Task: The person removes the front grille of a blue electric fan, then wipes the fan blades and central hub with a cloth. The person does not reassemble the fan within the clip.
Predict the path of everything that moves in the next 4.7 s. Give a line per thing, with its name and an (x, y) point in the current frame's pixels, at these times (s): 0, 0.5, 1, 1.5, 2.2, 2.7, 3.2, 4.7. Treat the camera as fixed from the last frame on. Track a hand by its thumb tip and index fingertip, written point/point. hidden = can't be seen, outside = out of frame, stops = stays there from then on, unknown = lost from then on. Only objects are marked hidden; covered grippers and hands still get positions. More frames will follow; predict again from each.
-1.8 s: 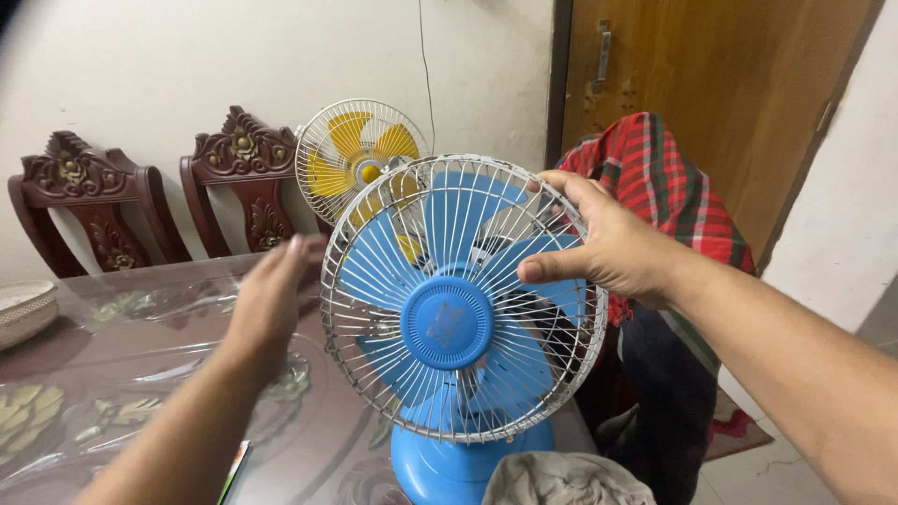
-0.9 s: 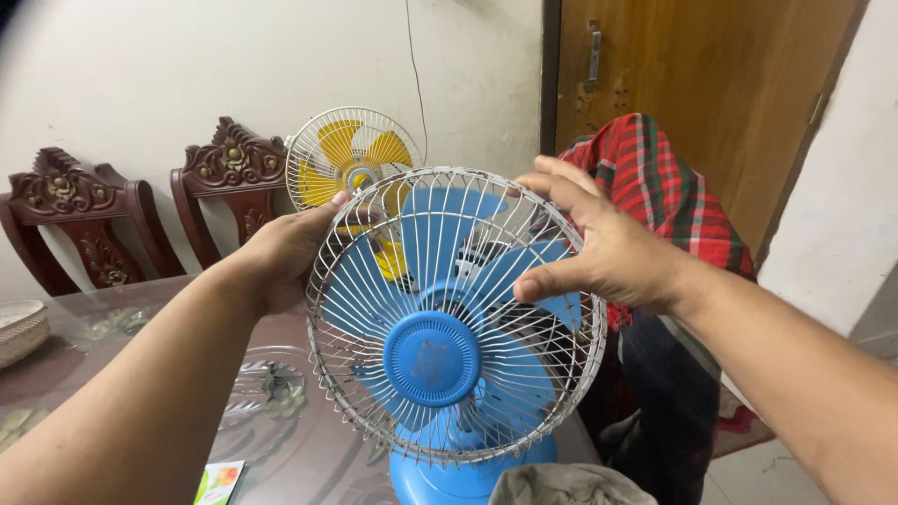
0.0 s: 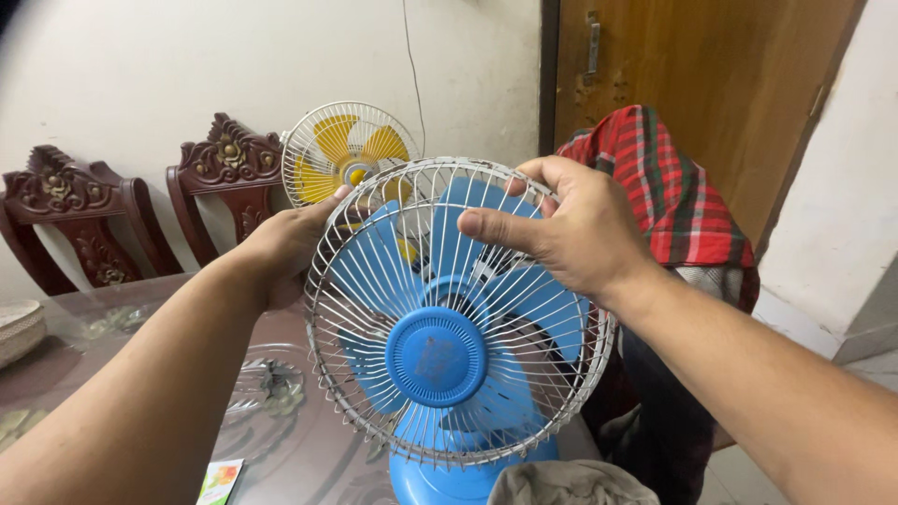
white wire front grille with blue cap: (438, 353) (436, 364) (442, 348) (466, 332) (474, 318) stops
left hand: (347, 188)/(378, 216) (345, 188)/(381, 215) (332, 187)/(364, 206) (387, 239)/(369, 202) (388, 237)/(362, 215) (374, 242)/(360, 220) (374, 243)/(354, 219) (354, 339)/(345, 296)
right hand: (470, 223)/(496, 197) (473, 235)/(500, 203) (476, 227)/(516, 193) (548, 276)/(601, 204) (533, 440)/(524, 434) (561, 419)/(538, 422) (561, 411)/(541, 422) (534, 307)/(595, 217)

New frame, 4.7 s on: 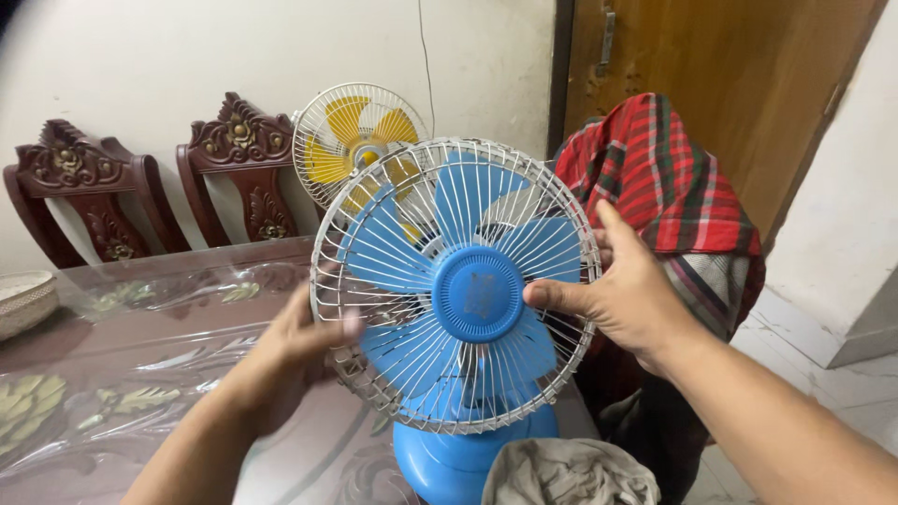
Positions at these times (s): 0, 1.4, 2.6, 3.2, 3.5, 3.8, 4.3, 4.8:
white wire front grille with blue cap: (476, 293) (457, 302) (457, 300) (459, 295) (456, 294) (441, 302) (442, 328) (445, 309)
blue table fan: (464, 295) (462, 301) (459, 298) (459, 298) (459, 298) (451, 299) (445, 310) (450, 300)
left hand: (361, 315)/(352, 276) (328, 365)/(350, 382) (307, 363)/(330, 349) (320, 360)/(339, 345) (323, 351)/(343, 341) (318, 346)/(336, 331) (331, 353)/(349, 349) (319, 360)/(340, 345)
right hand: (538, 288)/(599, 205) (524, 308)/(573, 214) (531, 307)/(588, 223) (539, 294)/(582, 216) (559, 191)/(573, 215) (531, 183)/(567, 232) (524, 202)/(572, 229) (529, 173)/(548, 201)

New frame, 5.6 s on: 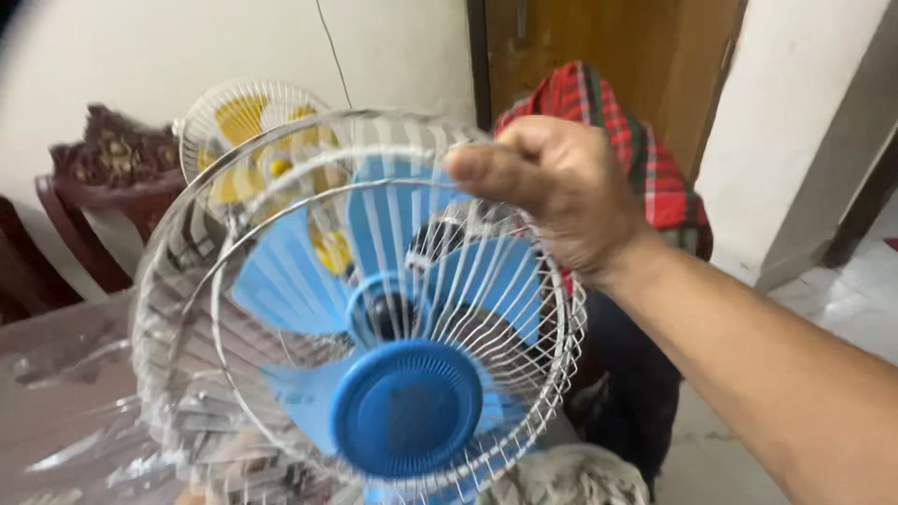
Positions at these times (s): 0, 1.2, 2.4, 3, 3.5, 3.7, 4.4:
white wire front grille with blue cap: (393, 379) (413, 327) (461, 200) (398, 143) (487, 247) (479, 254) (466, 272)
blue table fan: (390, 320) (412, 339) (423, 318) stops
left hand: (295, 423)/(315, 395) (239, 387)/(297, 336) (220, 320)/(310, 315) (231, 315)/(313, 311) (226, 313)/(308, 304) (219, 314)/(307, 301) (245, 317)/(313, 313)
right hand: (478, 165)/(514, 193) (540, 170)/(561, 226) (645, 103)/(661, 185) outside (509, 374)/(596, 286) (526, 413)/(561, 401) (561, 435)/(527, 413)

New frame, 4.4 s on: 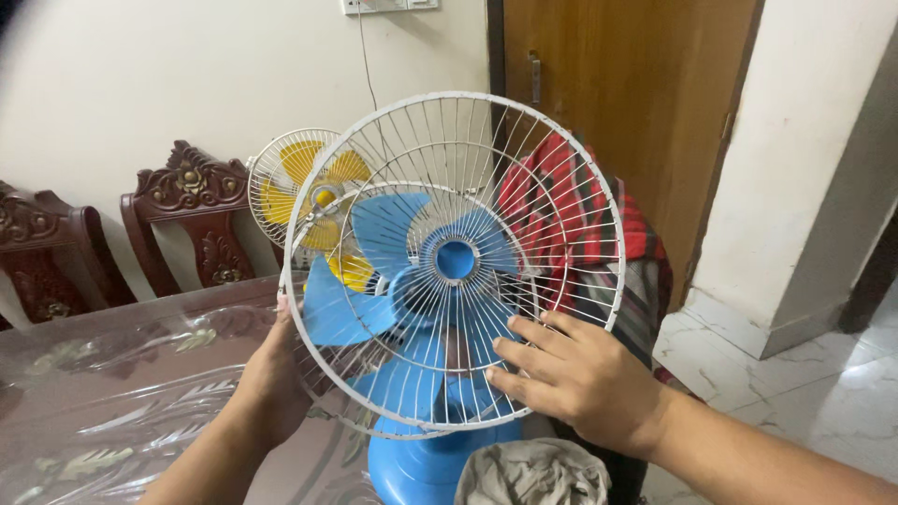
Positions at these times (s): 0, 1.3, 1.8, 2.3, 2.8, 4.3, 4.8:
white wire front grille with blue cap: (455, 260) hidden outside (270, 447) (281, 403) hidden hidden
left hand: (286, 300)/(335, 306) (301, 322)/(317, 304) (311, 322)/(325, 306) (312, 324)/(324, 306) (313, 325)/(324, 307) (313, 276)/(335, 291) (316, 276)/(345, 288)

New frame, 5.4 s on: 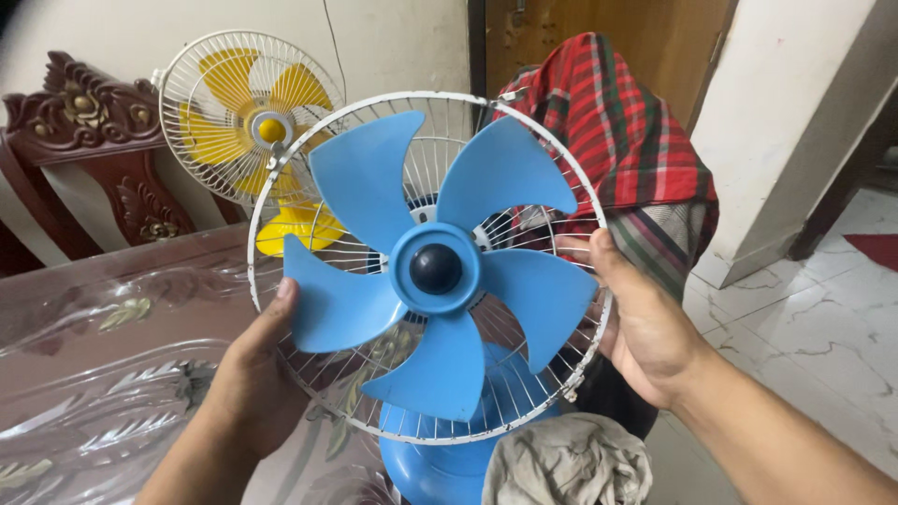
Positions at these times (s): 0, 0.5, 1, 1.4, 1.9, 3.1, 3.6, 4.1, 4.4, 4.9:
blue table fan: (436, 278) (434, 272) (414, 267) (398, 249) (414, 246) (417, 283) (417, 283) (417, 283) (417, 283) (395, 272)
beige cloth: (567, 463) (567, 463) (567, 463) (567, 463) (567, 463) (565, 483) (555, 495) (531, 448) (589, 320) (480, 252)
left hand: (284, 286)/(338, 286) (366, 367)/(376, 324) (359, 358)/(351, 314) (350, 338)/(339, 301) (337, 350)/(337, 316) outside/(476, 442) (504, 413)/(508, 419) (422, 316)/(436, 324) (368, 318)/(354, 301) (242, 273)/(211, 269)
right hand: (606, 235)/(555, 250) (530, 319)/(522, 269) (489, 293)/(481, 259) (468, 267)/(461, 240) (493, 275)/(508, 221) (508, 311)/(547, 232) (491, 362)/(474, 355) (572, 320)/(529, 356) (601, 267)/(570, 205) (456, 238)/(446, 178)

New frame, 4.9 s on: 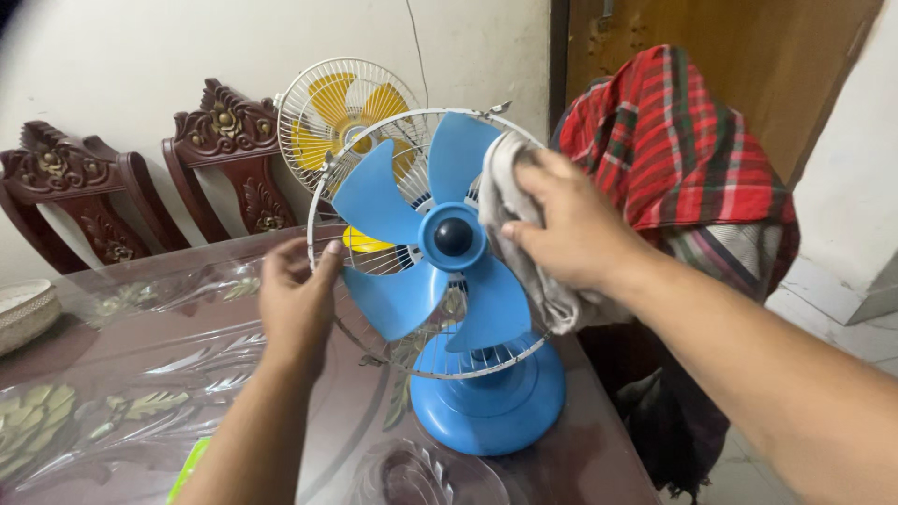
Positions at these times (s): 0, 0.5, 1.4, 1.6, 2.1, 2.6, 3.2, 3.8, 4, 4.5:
blue table fan: (453, 252) (459, 249) (461, 247) (457, 246) (457, 244) (461, 244) (461, 243) (458, 239) (459, 236) (468, 237)
beige cloth: (525, 238) (539, 271) (539, 225) (509, 243) (566, 273) (529, 247) (532, 394) (497, 441) stops
left hand: (337, 244)/(315, 241) (383, 268)/(361, 252) (385, 264)/(362, 248) (384, 265)/(361, 248) (385, 267)/(361, 249) (387, 266)/(362, 249) (342, 251)/(364, 254) (335, 236)/(372, 234) (344, 227)/(380, 229) (373, 196)/(398, 216)
right hand: (506, 226)/(501, 174) (514, 223)/(500, 193) (542, 223)/(558, 195) (503, 245)/(511, 206) (576, 248)/(594, 227) (530, 250)/(543, 217) (532, 371)/(514, 336) (446, 270)/(455, 176) (446, 255)/(469, 184) (488, 258)/(470, 201)

